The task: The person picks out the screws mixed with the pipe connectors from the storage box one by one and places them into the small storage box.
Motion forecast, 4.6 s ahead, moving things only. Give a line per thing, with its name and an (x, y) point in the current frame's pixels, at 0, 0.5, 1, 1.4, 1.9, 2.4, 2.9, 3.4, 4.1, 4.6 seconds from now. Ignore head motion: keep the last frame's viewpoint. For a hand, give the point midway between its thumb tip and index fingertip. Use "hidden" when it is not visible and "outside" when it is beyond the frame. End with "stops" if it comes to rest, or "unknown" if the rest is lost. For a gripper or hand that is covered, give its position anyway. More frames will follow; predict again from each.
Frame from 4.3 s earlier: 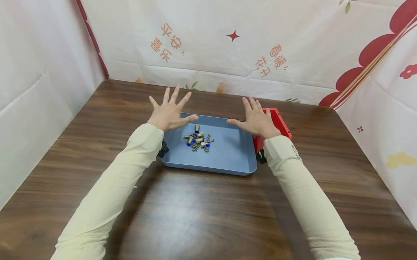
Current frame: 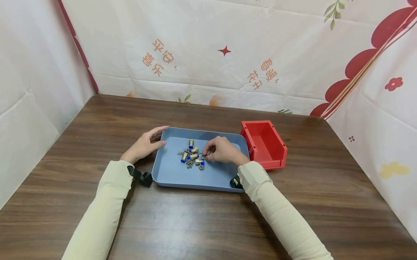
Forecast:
small metal screw: (205, 155) (204, 154) (203, 152) (206, 148) (217, 141) (229, 135) (244, 134) (256, 135) hidden hidden
right hand: (211, 158) (211, 155) (211, 152) (214, 149) (226, 142) (239, 137) (255, 135) (267, 135) (266, 136) (262, 134)

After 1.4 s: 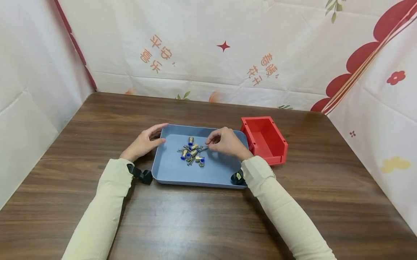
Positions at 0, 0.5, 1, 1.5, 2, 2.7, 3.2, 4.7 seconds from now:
small metal screw: (206, 145) (217, 138) (228, 132) (244, 131) (257, 132) hidden hidden hidden
right hand: (213, 146) (226, 139) (239, 134) (255, 132) (267, 132) (266, 133) (262, 130) (223, 134)

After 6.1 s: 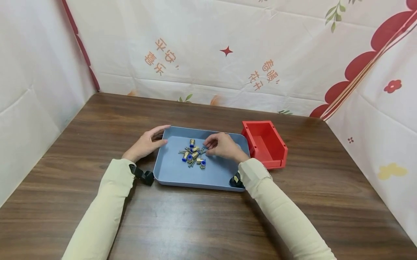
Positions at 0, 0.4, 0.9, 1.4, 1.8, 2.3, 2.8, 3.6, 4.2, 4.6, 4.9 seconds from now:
small metal screw: (204, 152) (203, 152) (203, 151) (204, 150) (203, 149) (203, 148) (203, 147) (206, 140) (218, 137) (230, 133) (239, 133)
right hand: (211, 150) (208, 150) (210, 150) (211, 151) (211, 150) (210, 147) (210, 147) (213, 142) (225, 137) (236, 134) (245, 133)

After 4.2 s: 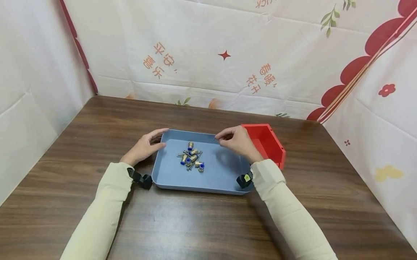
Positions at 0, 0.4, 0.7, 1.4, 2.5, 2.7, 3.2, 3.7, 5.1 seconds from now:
small metal screw: (217, 139) (228, 136) (237, 135) (248, 136) (256, 140) (257, 140) hidden hidden hidden
right hand: (223, 140) (235, 137) (244, 135) (255, 136) (264, 140) (263, 140) (262, 140) (262, 138) (241, 130)

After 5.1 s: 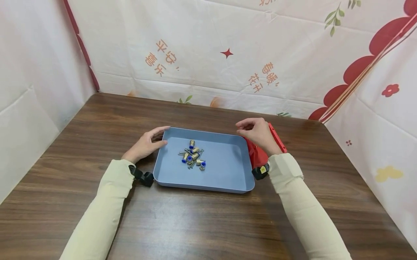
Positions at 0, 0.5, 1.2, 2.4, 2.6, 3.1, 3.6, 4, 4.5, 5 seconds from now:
right hand: (243, 129) (232, 132) (220, 140) (208, 149) (207, 150) (207, 152) stops

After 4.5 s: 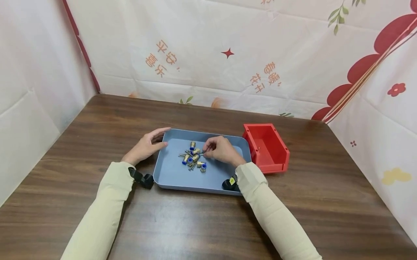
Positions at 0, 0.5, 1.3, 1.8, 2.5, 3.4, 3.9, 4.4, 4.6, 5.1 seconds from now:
small metal screw: (202, 154) (202, 153) (202, 151) (204, 148) (215, 143) (235, 137) (247, 134) (259, 136) (261, 137) (263, 138)
right hand: (210, 155) (210, 155) (210, 151) (212, 148) (223, 144) (243, 137) (257, 135) (268, 136) (271, 136) (273, 138)

